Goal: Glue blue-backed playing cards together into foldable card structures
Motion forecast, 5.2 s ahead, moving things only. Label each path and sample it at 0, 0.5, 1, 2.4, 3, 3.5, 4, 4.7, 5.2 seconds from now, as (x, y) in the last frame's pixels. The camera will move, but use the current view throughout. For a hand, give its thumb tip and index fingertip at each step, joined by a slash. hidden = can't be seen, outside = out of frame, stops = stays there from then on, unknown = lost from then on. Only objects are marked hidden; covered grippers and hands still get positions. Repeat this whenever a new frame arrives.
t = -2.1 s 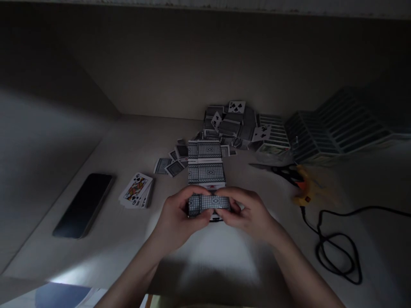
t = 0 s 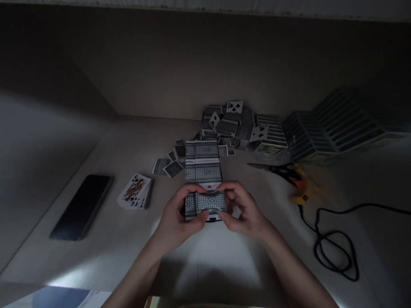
tray made of blue-backed playing cards: (204, 178) (205, 178) (205, 178) (198, 174) (198, 173) (207, 176) (214, 176) (221, 179) (223, 180)
left hand: (207, 211)/(204, 195) (206, 211)/(206, 197) (206, 210)/(207, 197) (205, 208)/(209, 189) (219, 211)/(223, 189) (225, 214)/(234, 192) (210, 217)/(229, 206) (205, 217)/(206, 219) (202, 206)/(199, 215)
right hand: (218, 216)/(218, 192) (219, 214)/(215, 197) (218, 213)/(213, 200) (223, 211)/(219, 191) (216, 196)/(219, 195) (221, 206)/(226, 211) (220, 210)/(219, 211) (220, 216)/(216, 211) (215, 218)/(218, 210)

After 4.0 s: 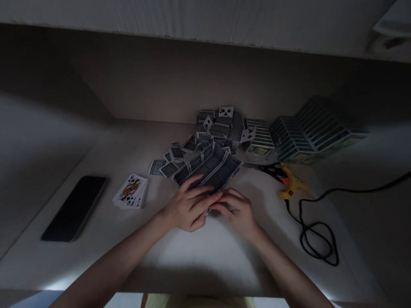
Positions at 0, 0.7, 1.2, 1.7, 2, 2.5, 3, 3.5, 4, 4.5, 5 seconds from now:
tray made of blue-backed playing cards: (208, 174) (214, 176) stops
left hand: (204, 212)/(221, 199) (200, 211)/(201, 214) (197, 200)/(194, 210) (194, 192)/(197, 200) (194, 192)/(198, 200) (186, 200)/(190, 198) (196, 214)/(199, 207) (192, 214)/(198, 205) (192, 217)/(197, 204) (194, 214)/(198, 206) (198, 211)/(197, 205)
right hand: (214, 204)/(213, 206) (214, 210)/(210, 207) (209, 212)/(211, 206) (201, 209)/(202, 207) (202, 206)/(201, 206) (203, 205)/(203, 205) (206, 207)/(206, 203) (212, 204)/(210, 199) (212, 203)/(210, 199) (208, 203)/(207, 201) (207, 203)/(208, 202)

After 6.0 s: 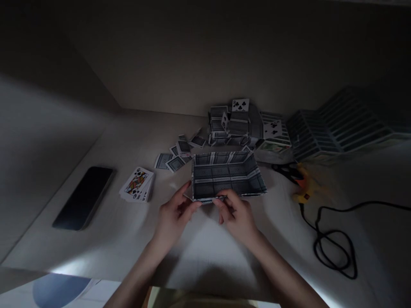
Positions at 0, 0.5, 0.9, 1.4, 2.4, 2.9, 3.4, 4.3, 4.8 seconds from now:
yellow hot glue gun: (308, 183) (308, 183) (308, 183) (308, 183) (308, 183) (316, 177) (326, 169) hidden hidden
left hand: (199, 201)/(191, 183) (201, 195)/(199, 202) (200, 193)/(194, 194) (205, 210)/(208, 197) (209, 206)/(207, 200) (209, 202)/(207, 198) (205, 199)/(206, 195) (202, 200)/(207, 195) (200, 201)/(206, 195)
right hand: (215, 201)/(215, 200) (216, 196)/(211, 194) (216, 194)/(212, 193) (215, 194)/(212, 193) (300, 179)/(323, 179) unknown

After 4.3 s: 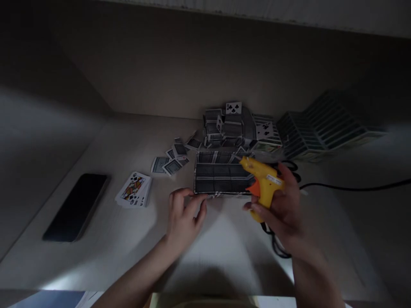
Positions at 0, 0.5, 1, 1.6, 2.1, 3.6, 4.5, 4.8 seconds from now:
yellow hot glue gun: hidden hidden (243, 193) (238, 207) (238, 201) (225, 199) (223, 200) (220, 200)
right hand: (256, 205)/(282, 168) (250, 189)/(272, 156) unknown

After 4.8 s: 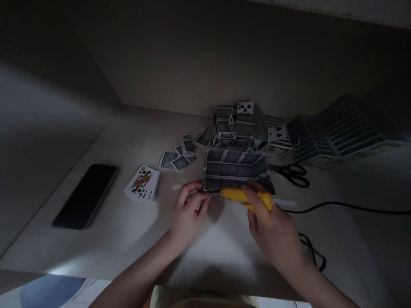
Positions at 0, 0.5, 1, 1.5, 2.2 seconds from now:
yellow hot glue gun: (249, 198) (245, 197) (241, 197) (239, 196) (241, 199)
left hand: (206, 196)/(209, 198) (207, 195)/(207, 198) (206, 196)/(205, 184) stops
right hand: (257, 208)/(242, 189) (254, 207)/(239, 188) (250, 206)/(235, 186) (250, 207)/(232, 188) (247, 207)/(232, 190)

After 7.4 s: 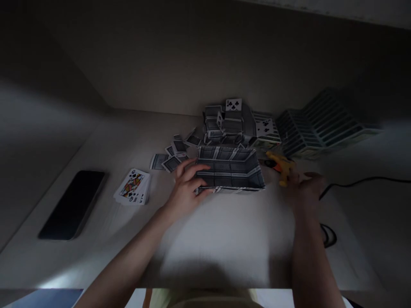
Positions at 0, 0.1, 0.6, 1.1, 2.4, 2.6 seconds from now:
right hand: (294, 171)/(304, 171) (288, 172)/(296, 173) (217, 189)/(213, 191) (214, 190)/(207, 187) (208, 190)/(207, 189) (207, 190)/(207, 190)

